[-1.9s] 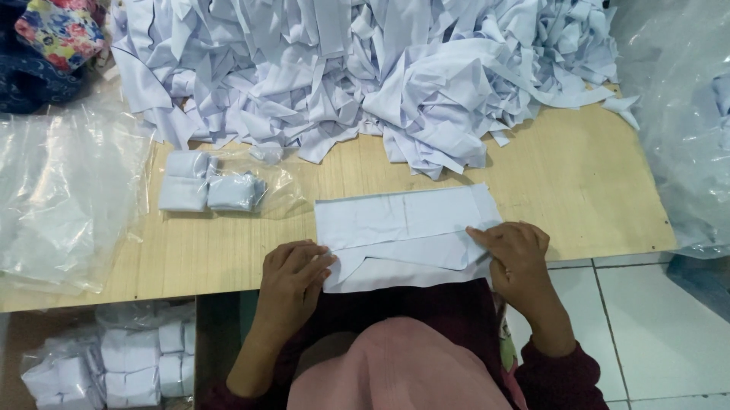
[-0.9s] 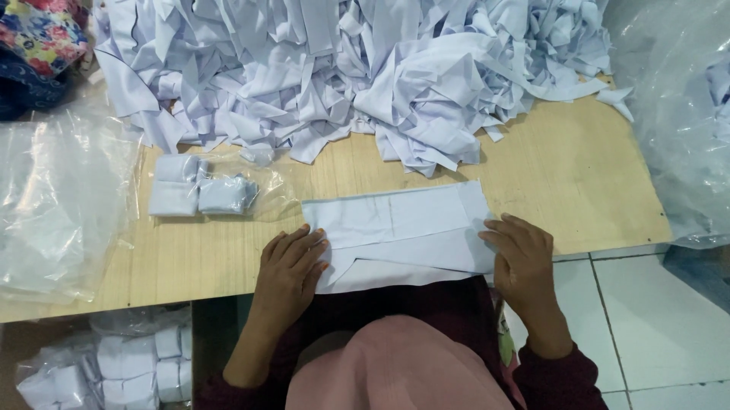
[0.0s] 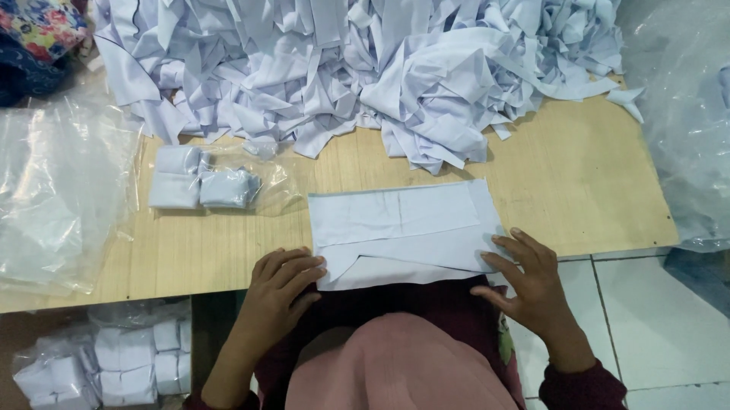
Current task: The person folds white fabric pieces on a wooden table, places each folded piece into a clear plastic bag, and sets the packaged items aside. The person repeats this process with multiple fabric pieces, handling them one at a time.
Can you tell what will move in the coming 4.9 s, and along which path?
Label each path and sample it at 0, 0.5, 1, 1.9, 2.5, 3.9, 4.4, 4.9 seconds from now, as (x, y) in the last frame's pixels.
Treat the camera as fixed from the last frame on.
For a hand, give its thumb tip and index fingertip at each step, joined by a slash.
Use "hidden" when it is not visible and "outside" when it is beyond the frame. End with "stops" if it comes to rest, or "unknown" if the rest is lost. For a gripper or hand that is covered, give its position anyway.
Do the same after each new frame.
folded white fabric piece: (404, 233) (404, 230) (402, 218) (406, 197) (406, 209) (378, 233) (375, 240) (377, 243)
left hand: (320, 290)/(323, 272) (316, 266)/(319, 259) (318, 238)/(312, 229) (320, 191)/(317, 192) (328, 219)/(325, 212) (396, 211)/(400, 196) (392, 217)/(404, 203) (364, 244)/(386, 244)
right hand: (475, 287)/(483, 257) (501, 249)/(488, 241) (490, 224)/(493, 213) (483, 184)/(482, 176) (478, 187)/(480, 186) (356, 251)/(349, 243) (328, 288)/(344, 269) (377, 285)/(368, 284)

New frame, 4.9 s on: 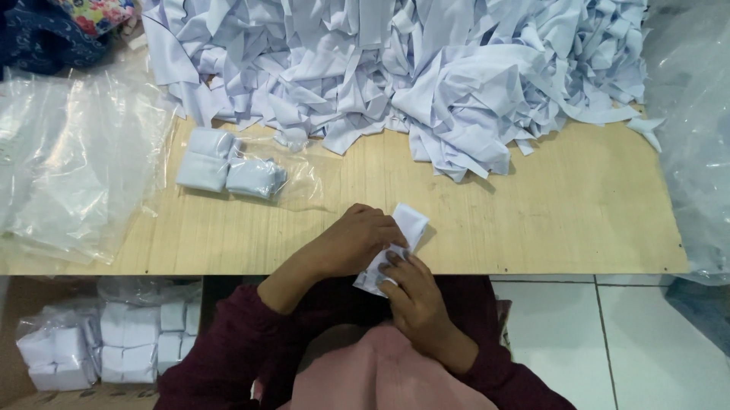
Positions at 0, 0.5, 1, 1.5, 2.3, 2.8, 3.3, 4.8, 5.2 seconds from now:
folded white fabric piece: (394, 245) (408, 229) (401, 212) (401, 237) (396, 250) (402, 225) (385, 161) (341, 168) (333, 172)
clear plastic bag of fabric bundles: (237, 167) (237, 167) (237, 167) (237, 167) (237, 167) (239, 183) (321, 231) (320, 218) (320, 218)
left hand: (380, 246)/(402, 248) (404, 226)/(396, 221) (405, 235)/(388, 190) (388, 241)/(396, 235) (394, 253)/(395, 235) (263, 193)/(267, 183) (321, 178)/(319, 168) (333, 158)/(344, 150) (333, 155)/(344, 144)
right hand: (391, 286)/(383, 284) (413, 222)/(413, 215) (414, 219)/(415, 207) (419, 249)/(416, 246) (406, 255)/(406, 234) (409, 230)/(412, 208) (393, 161)/(385, 144) (352, 168)/(352, 138) (342, 167)/(350, 150)

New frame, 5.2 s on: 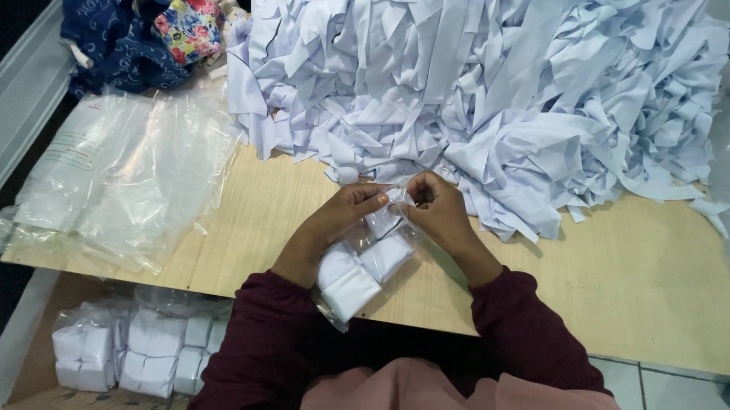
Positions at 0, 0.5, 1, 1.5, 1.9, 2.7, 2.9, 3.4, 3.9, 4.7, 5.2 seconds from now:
folded white fabric piece: (386, 214) (377, 222) (370, 223) (375, 221) (371, 226) (373, 223) (374, 221) (368, 232) (374, 226) (383, 216) (385, 213)
clear plastic bag of fabric bundles: (366, 257) (365, 256) (366, 252) (366, 252) (364, 259) (364, 258) (363, 255) (363, 259) (369, 253) (380, 246) (379, 242)
left hand: (390, 199)/(399, 189) (388, 197)/(393, 181) (384, 191)/(388, 173) (389, 222)/(392, 190) (384, 220)/(391, 190) (387, 229)/(394, 192) (384, 232)/(391, 189) (388, 227)/(395, 189) stops
right hand: (395, 210)/(404, 195) (399, 195)/(397, 212) (389, 210)/(395, 209) (396, 222)/(402, 233) (387, 233)/(400, 239) (392, 242)/(399, 235) (395, 223)/(401, 219) (385, 230)/(388, 227) (395, 224)/(398, 219) (404, 215)/(401, 214) (408, 210)/(409, 214)

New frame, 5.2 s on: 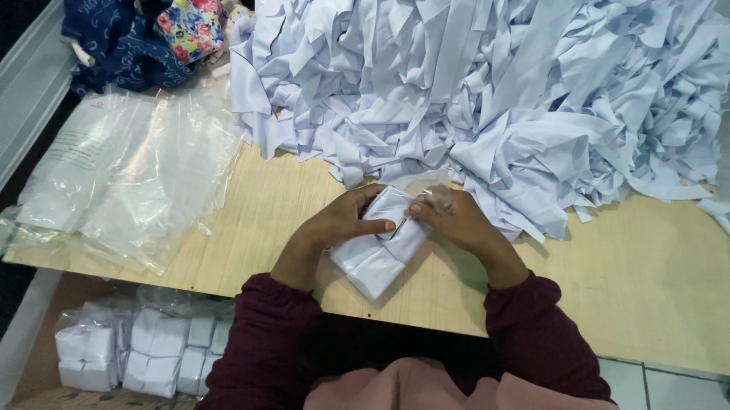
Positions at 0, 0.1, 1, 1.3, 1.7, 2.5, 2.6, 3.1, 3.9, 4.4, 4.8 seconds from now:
folded white fabric piece: (387, 212) (386, 211) (382, 220) (382, 214) (382, 205) (384, 232) (383, 230) (404, 235) (393, 235) (401, 232) (404, 229)
clear plastic bag of fabric bundles: (381, 241) (380, 241) (375, 246) (379, 243) (396, 218) (405, 248) (403, 247) (427, 242) (416, 238) (424, 233) (428, 233)
left hand: (394, 228)/(398, 192) (394, 226)/(398, 190) (394, 238)/(401, 208) (395, 229)/(399, 204) (383, 180)/(387, 175) (397, 211)/(388, 207) (391, 207)/(383, 207) (394, 195)/(390, 203) (361, 189)/(357, 190) (363, 195)/(359, 188) (376, 207)/(374, 187)
right hand: (410, 209)/(411, 213) (408, 209)/(409, 212) (393, 232)/(419, 215) (402, 215)/(407, 201) (427, 178)/(425, 168) (458, 162)/(436, 170) (431, 179)/(427, 182) (454, 166)/(443, 179) (452, 177)/(466, 158) (455, 181)/(459, 175) (453, 191)/(453, 164)

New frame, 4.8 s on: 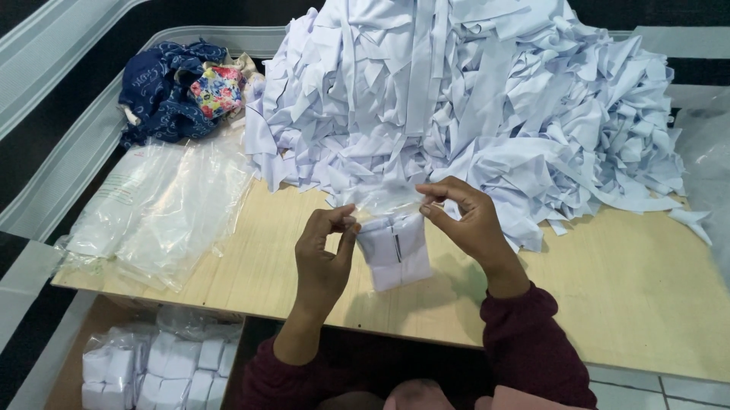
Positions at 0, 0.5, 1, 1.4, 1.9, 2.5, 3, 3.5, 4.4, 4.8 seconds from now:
folded white fabric piece: (380, 243) (384, 250) (378, 249) (345, 242) (161, 295) (153, 347) (184, 350) hidden hidden hidden
clear plastic bag of fabric bundles: (394, 241) (398, 252) (384, 271) (337, 270) (158, 334) (158, 370) (188, 370) (182, 362) stops
empty clear plastic bag: hidden hidden hidden hidden hidden hidden hidden (185, 221) (189, 218) (151, 270)
left hand: (355, 224)/(352, 208) (359, 224)/(366, 223) (341, 234)/(347, 218) (306, 288)/(303, 275) (130, 368)/(126, 361) outside (149, 403)/(138, 404) (112, 364)/(110, 359) (142, 264)/(143, 270) (100, 325)/(114, 319)
right hand: (421, 210)/(418, 187) (425, 210)/(420, 204) (398, 230)/(398, 227) (376, 231)/(373, 235) (191, 272)/(193, 275) (164, 327)/(175, 322) (195, 333)/(201, 331) (140, 335)/(141, 321) (158, 274)/(160, 270) (189, 211)/(211, 194)

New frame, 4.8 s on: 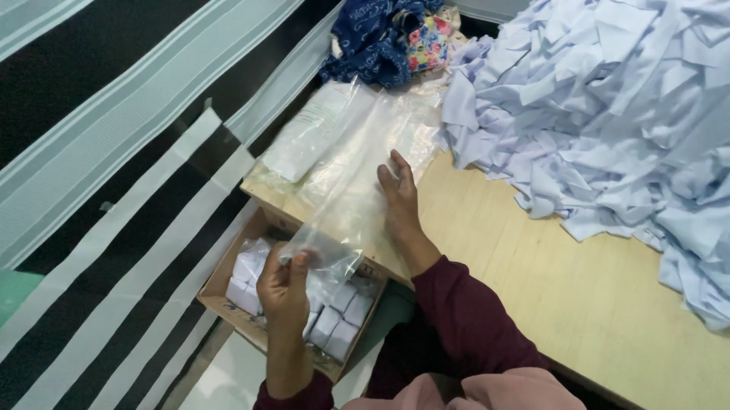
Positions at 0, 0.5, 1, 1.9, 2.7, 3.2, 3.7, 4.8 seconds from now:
empty clear plastic bag: (342, 216) (470, 267) (575, 286) (529, 245) stops
left hand: (302, 255)/(310, 253) (397, 254)/(394, 254) (511, 227)/(514, 223) (692, 231)/(686, 227) (654, 200)/(656, 185) (708, 202)/(687, 160) (714, 235)/(718, 231) outside
right hand: (383, 168)/(393, 154) (564, 249)/(557, 251) (676, 325)/(674, 327) outside outside outside outside outside

